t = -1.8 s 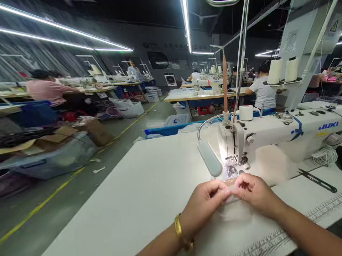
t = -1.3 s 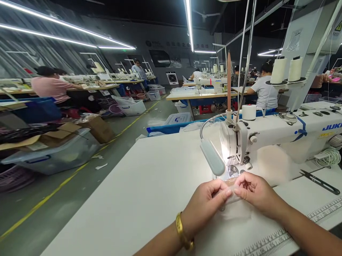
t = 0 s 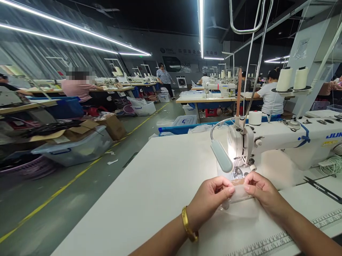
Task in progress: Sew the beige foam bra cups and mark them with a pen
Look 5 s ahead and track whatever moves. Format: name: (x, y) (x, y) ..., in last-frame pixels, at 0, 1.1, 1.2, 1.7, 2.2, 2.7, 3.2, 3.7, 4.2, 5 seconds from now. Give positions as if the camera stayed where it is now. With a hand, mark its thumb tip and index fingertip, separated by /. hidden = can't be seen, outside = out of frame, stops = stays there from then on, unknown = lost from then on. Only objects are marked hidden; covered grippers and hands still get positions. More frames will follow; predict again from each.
sheer beige fabric piece: (240, 197) (240, 196) (240, 196) (236, 202) (230, 195) (229, 187) (234, 189) (232, 184) stops
left hand: (238, 189)/(232, 196) (238, 190)/(232, 196) (237, 189)/(231, 195) (233, 198)/(225, 206) (237, 188)/(229, 185) (224, 172)/(225, 174) (236, 191)/(233, 189) (234, 186)/(233, 179) (232, 183)/(232, 179) (230, 181)/(233, 184)
right hand: (244, 186)/(249, 191) (244, 185)/(249, 191) (244, 185)/(249, 191) (242, 200)/(249, 206) (246, 199)/(249, 204) (249, 196)/(239, 199) (250, 198)/(235, 198) (248, 193)/(235, 193) (246, 191)/(236, 192) (243, 189)/(234, 189)

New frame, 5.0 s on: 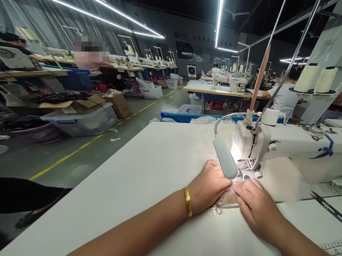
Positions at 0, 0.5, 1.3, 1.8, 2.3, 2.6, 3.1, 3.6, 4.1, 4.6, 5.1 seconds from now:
sheer beige fabric piece: (232, 186) (234, 186) (234, 186) (234, 186) (234, 185) (234, 184) (235, 182) (234, 180) (227, 175) (229, 170) (229, 170)
right hand: (243, 195)/(232, 193) (245, 191)/(235, 188) (244, 195)/(234, 193) (246, 197)/(234, 195) (246, 194)/(236, 197) (245, 190)/(237, 193) (245, 191)/(236, 191) (249, 187)/(243, 175) (247, 201)/(238, 202) (286, 186)/(281, 189) (282, 189)/(282, 196)

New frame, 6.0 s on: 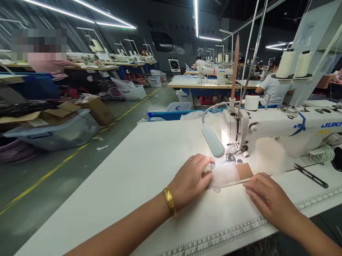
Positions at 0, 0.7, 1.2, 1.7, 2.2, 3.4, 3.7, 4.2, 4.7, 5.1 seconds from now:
sheer beige fabric piece: (226, 176) (230, 205) (223, 179) (226, 178) (226, 179) (227, 178) (227, 178) (227, 178) (217, 177) (222, 177)
left hand: (213, 177)/(214, 169) (226, 195)/(219, 201) (223, 176)/(218, 179) (225, 171)/(220, 179) (226, 173)/(219, 178) (227, 171)/(221, 177) (226, 170)/(220, 177) (225, 169)/(220, 178) (223, 173)/(212, 177) (230, 172)/(219, 169)
right hand: (251, 189)/(244, 191) (244, 205)/(247, 212) (225, 178)/(228, 182) (228, 178)/(231, 178) (230, 175)/(232, 178) (232, 173)/(234, 176) (231, 173)/(233, 175) (232, 172)/(234, 176) (229, 191)/(234, 196) (237, 178)/(238, 183)

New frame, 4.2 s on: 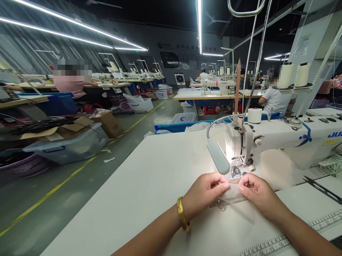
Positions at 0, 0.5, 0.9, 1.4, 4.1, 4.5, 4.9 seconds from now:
sheer beige fabric piece: (234, 193) (224, 193) (228, 192) (228, 189) (233, 182) (233, 181) (234, 179)
left hand: (231, 184)/(226, 193) (229, 188)/(218, 193) (236, 186)/(225, 183) (226, 173)/(224, 181) unknown
right hand: (239, 186)/(241, 191) (236, 209)/(242, 215) (244, 193)/(246, 198) (248, 196)/(239, 200) (243, 187)/(233, 186) (244, 183)/(236, 183) (245, 182)/(237, 183)

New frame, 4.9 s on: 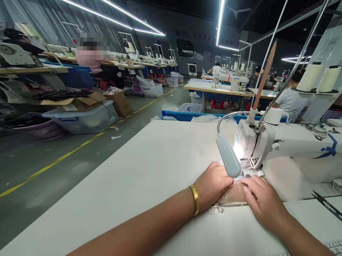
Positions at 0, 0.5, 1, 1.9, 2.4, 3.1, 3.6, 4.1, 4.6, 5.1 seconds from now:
sheer beige fabric piece: (237, 181) (237, 177) (229, 169) hidden hidden hidden hidden hidden hidden hidden
sheer beige fabric piece: hidden hidden hidden (264, 202) (237, 194) (239, 209) (238, 234) (232, 225) (230, 221) (229, 223)
left hand: (230, 180)/(231, 189) (230, 174)/(230, 182) (226, 171)/(229, 165) (262, 204)/(254, 196) (229, 212)/(226, 210) (230, 208)/(227, 220) (224, 240)/(224, 242) (214, 217)/(222, 222) (224, 213)/(224, 223) (223, 221)/(227, 216)
right hand: (249, 186)/(240, 185) (251, 183)/(246, 175) (260, 207)/(254, 208) (271, 216)/(265, 220) (255, 220)/(248, 223) (240, 222)/(232, 197) (265, 237)/(250, 243) (256, 236)/(241, 237) (254, 234)/(233, 233) (249, 228)/(233, 214)

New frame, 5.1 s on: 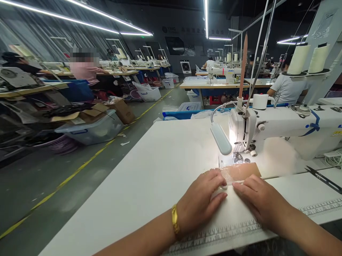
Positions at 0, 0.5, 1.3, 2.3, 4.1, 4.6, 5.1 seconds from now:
sheer beige fabric piece: (230, 196) (240, 210) (232, 176) (234, 175) (221, 192) (229, 177) (229, 172)
left hand: (224, 194)/(227, 190) (235, 199)/(231, 209) (232, 171)/(227, 176) (233, 172)/(231, 176) (226, 189)/(222, 191) (235, 171)/(227, 169) (224, 158)/(226, 161)
right hand: (247, 198)/(232, 189) (254, 203)/(240, 190) (234, 176)/(236, 178) (237, 168)/(238, 173) unknown

